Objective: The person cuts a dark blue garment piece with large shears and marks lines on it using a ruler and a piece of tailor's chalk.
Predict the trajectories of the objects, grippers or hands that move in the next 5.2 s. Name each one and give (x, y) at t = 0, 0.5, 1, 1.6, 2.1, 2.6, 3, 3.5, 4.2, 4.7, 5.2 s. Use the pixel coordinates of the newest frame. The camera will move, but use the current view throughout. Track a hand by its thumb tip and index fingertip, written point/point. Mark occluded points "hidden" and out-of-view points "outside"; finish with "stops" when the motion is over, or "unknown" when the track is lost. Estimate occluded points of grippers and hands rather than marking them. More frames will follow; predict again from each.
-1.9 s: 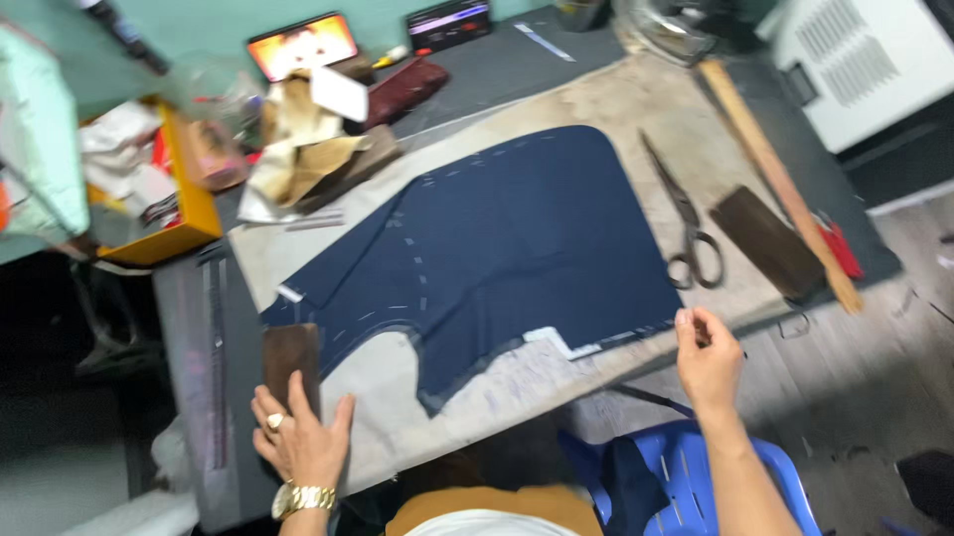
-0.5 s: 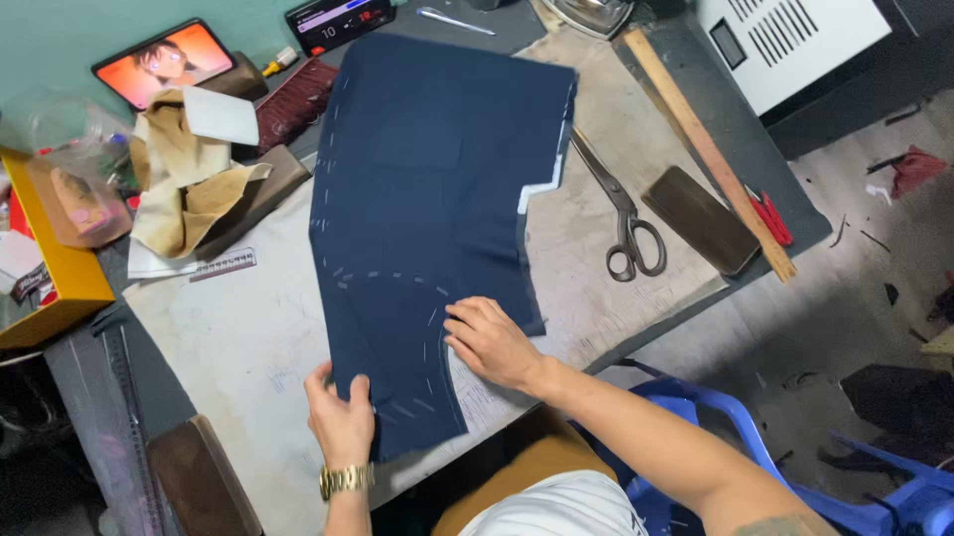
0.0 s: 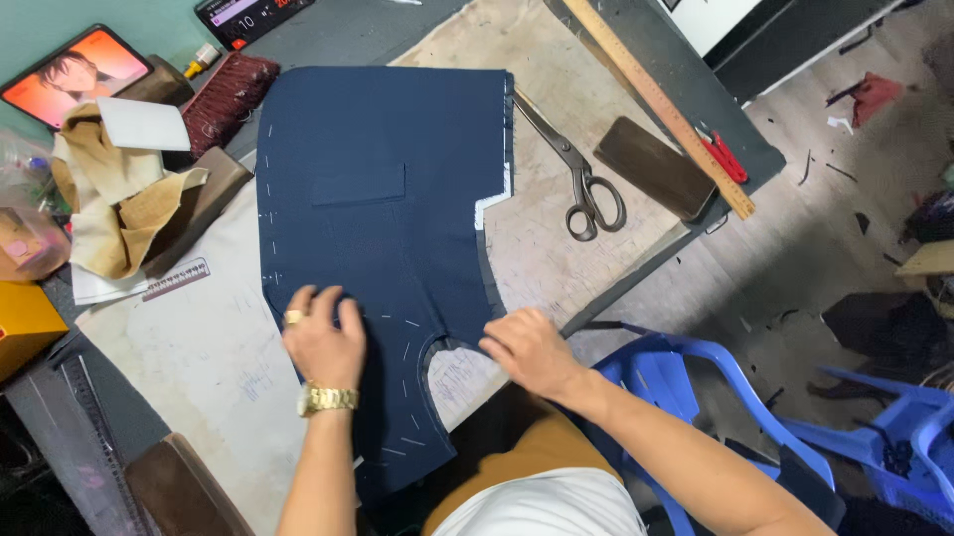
dark blue garment piece: (385, 253) (377, 246) (336, 226) (343, 236) (336, 230) (331, 231) (325, 241) (334, 245) stops
large tailor's shears: (575, 164) (575, 164) (575, 164) (575, 164) (555, 142) (565, 187) (552, 368) (516, 344) (512, 334) stops
left hand: (355, 310)/(350, 298) (288, 322)/(272, 326) (443, 276)/(440, 245) (460, 313)/(465, 301) (444, 283)/(449, 261) (462, 303)/(465, 288) (457, 299)/(465, 296) (472, 302)/(466, 293) (465, 301)/(473, 296) stops
right hand: (480, 347)/(486, 342) (412, 94)/(397, 55) (402, 185)/(383, 175) (509, 329)/(505, 322) (578, 223)/(576, 211) (592, 257)/(597, 227) (587, 436)/(581, 436) (547, 418)/(550, 423) (538, 405)/(553, 430) (524, 407)/(531, 410) (530, 410)/(536, 420)

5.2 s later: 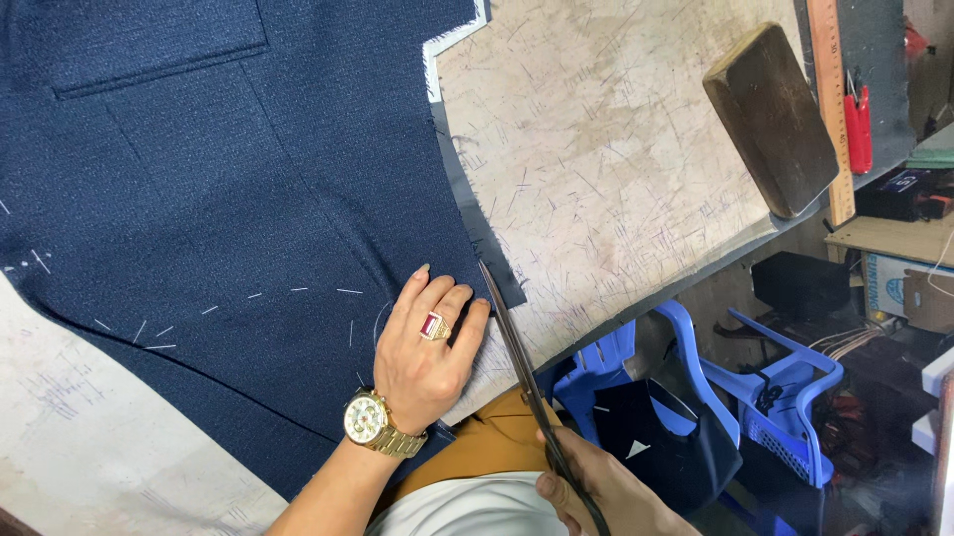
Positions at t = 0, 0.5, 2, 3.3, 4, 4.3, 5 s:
dark blue garment piece: (227, 179) (227, 180) (202, 163) (179, 61) (180, 55) stops
large tailor's shears: (532, 395) (519, 370) (526, 351) (472, 262) (474, 292) (466, 256) (455, 239)
left hand: (470, 318)/(482, 303) (472, 312)/(481, 306) (464, 315)/(470, 307) (445, 216)/(430, 226) (439, 218)/(426, 230) stops
right hand: (533, 471)/(522, 448) (511, 451)/(509, 427) (520, 419)/(510, 404) (459, 342)/(452, 333) (468, 377)/(466, 363) (457, 338)/(447, 332) (433, 325)/(436, 330)

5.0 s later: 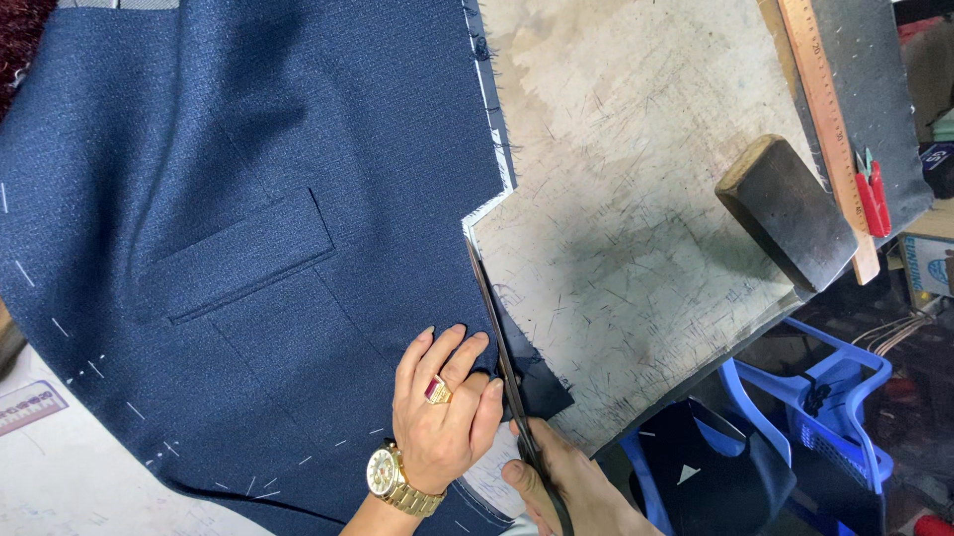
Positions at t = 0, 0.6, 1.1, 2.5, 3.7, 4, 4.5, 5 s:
dark blue garment piece: (271, 286) (270, 286) (272, 282) (303, 322) (384, 534) outside (339, 360) (320, 331)
large tailor's shears: (511, 384) (506, 376) (502, 373) (744, 298) outside outside outside (819, 451)
left hand: (495, 383)/(485, 385) (486, 386)/(480, 387) (482, 385)/(478, 386) (321, 502)/(280, 502) outside outside outside (375, 485)/(355, 462)
right hand: (502, 465)/(498, 444) (492, 459)/(490, 431) (486, 459)/(486, 436) (672, 327)/(688, 312) (488, 350)/(517, 278) (441, 516)/(465, 488) (569, 223)/(584, 209) (662, 336)/(669, 317)

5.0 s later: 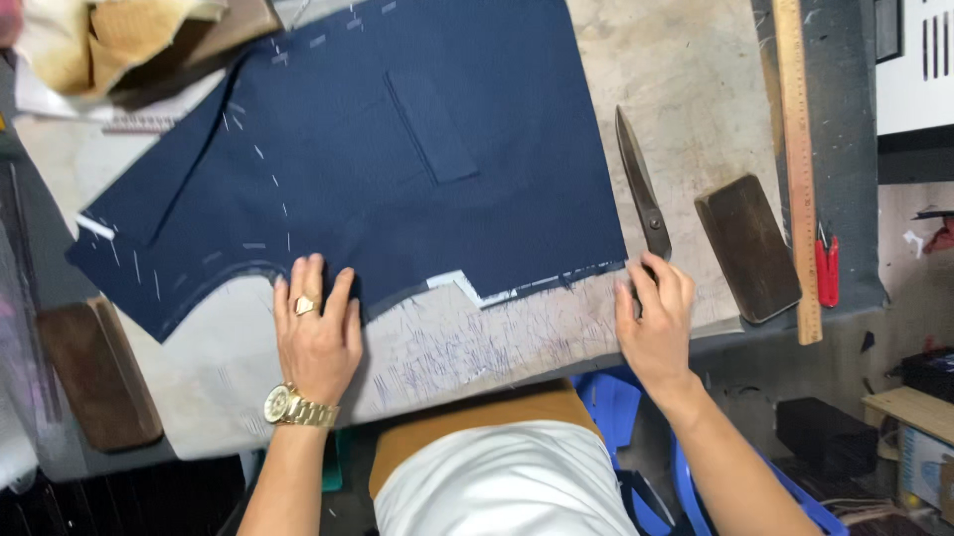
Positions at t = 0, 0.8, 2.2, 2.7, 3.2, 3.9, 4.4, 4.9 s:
dark blue garment piece: (380, 164) (359, 188) (378, 201) (379, 199) (381, 199) (382, 194) (375, 189) (375, 189)
large tailor's shears: (648, 211) (594, 365) (520, 364) (517, 359) (516, 359) (518, 357) (576, 377) (533, 371)
left hand: (359, 301)/(357, 268) (441, 337)/(448, 323) (468, 301)/(476, 311) (468, 302)/(476, 312) (469, 303)/(477, 312) (469, 301)/(476, 312) (471, 322)/(468, 308) (435, 310)/(435, 296)
right hand: (615, 287)/(625, 271) (621, 414)/(609, 407) (536, 433)/(530, 424) (534, 431)/(529, 421) (534, 432)/(530, 422) (533, 430)/(542, 421) (613, 453)/(600, 459) (564, 443)/(553, 434)

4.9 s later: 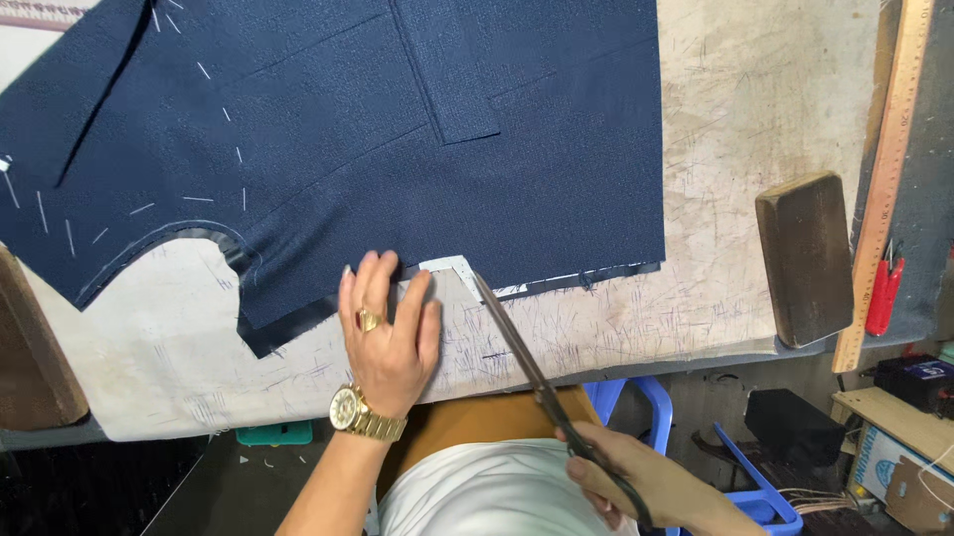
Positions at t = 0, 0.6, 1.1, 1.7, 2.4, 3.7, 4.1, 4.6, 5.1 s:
dark blue garment piece: (346, 149) (346, 149) (346, 149) (346, 149) (395, 136) (293, 328) (324, 293) (397, 196) (397, 196)
large tailor's shears: (546, 393) (524, 381) (529, 384) (544, 401) (521, 437) (754, 125) stops
left hand: (429, 300)/(430, 282) (431, 293)/(428, 271) (434, 292)/(430, 270) (484, 326)/(477, 294) (353, 213)/(368, 160) (62, 486)/(35, 425) (187, 420)/(190, 403) outside outside
right hand: (567, 466)/(551, 448) (529, 452)/(524, 441) (542, 454)/(539, 444) (536, 481)/(545, 504) (474, 486)/(471, 476) (583, 259)/(589, 244) (519, 86)/(517, 48) (328, 238)/(340, 206) (184, 25)/outside

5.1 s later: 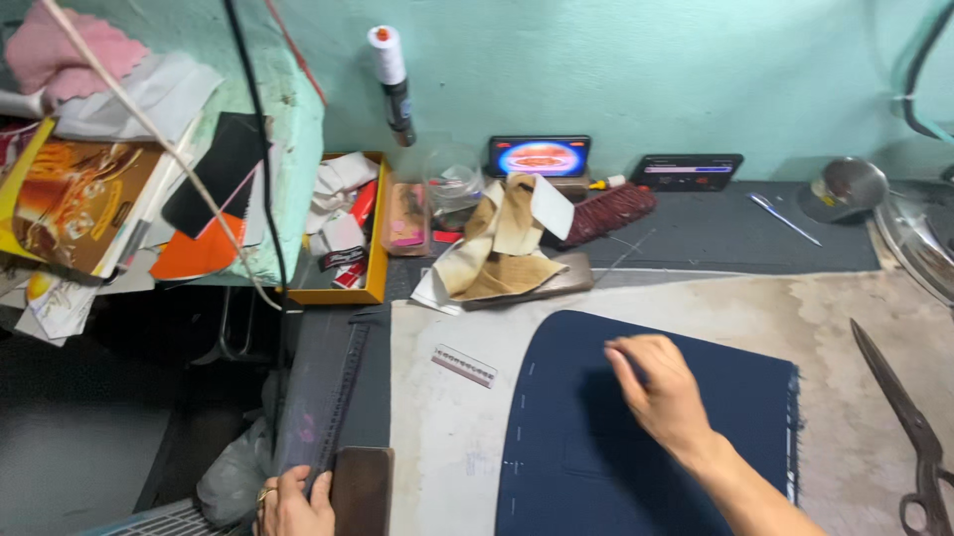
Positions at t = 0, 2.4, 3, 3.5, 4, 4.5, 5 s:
long clear ruler: (340, 409) hidden (677, 415) (756, 440) (828, 435) (817, 424) (814, 420)

